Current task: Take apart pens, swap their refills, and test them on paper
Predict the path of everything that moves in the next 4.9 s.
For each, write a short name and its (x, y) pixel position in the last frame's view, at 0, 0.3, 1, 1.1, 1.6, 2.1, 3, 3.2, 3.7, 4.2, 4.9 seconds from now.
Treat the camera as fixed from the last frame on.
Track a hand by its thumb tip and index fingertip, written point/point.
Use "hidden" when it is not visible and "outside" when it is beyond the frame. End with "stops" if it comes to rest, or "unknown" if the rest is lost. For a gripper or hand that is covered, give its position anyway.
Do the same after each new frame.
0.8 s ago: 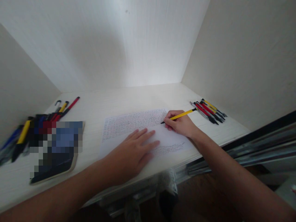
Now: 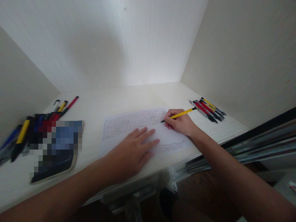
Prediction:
yellow pen with black tip and clip: (179, 115) (180, 115) (180, 115) (180, 114) (180, 114) (201, 126) (175, 144) (176, 141) (176, 142) (177, 115) (162, 109)
left hand: (152, 153)/(160, 142) (152, 153)/(160, 142) (152, 153)/(160, 142) (152, 153)/(160, 142) (152, 153)/(159, 142) (152, 153)/(158, 141) (148, 143)/(154, 135) (148, 143)/(154, 135) (149, 143)/(153, 137) (133, 133)/(132, 134) (76, 159)/(71, 144)
right hand: (164, 119)/(166, 123) (164, 119)/(166, 123) (165, 119)/(167, 124) (165, 119)/(167, 124) (165, 119)/(167, 124) (178, 126)/(180, 131) (156, 151)/(155, 155) (154, 150)/(155, 155) (154, 150)/(155, 156) (162, 125)/(160, 129) (159, 121)/(163, 127)

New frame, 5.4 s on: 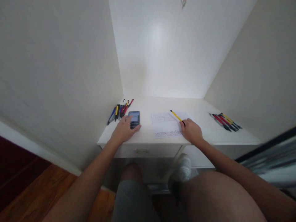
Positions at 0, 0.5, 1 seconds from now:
right hand: (181, 122)/(183, 125) (179, 123)/(179, 124) (179, 122)/(180, 119)

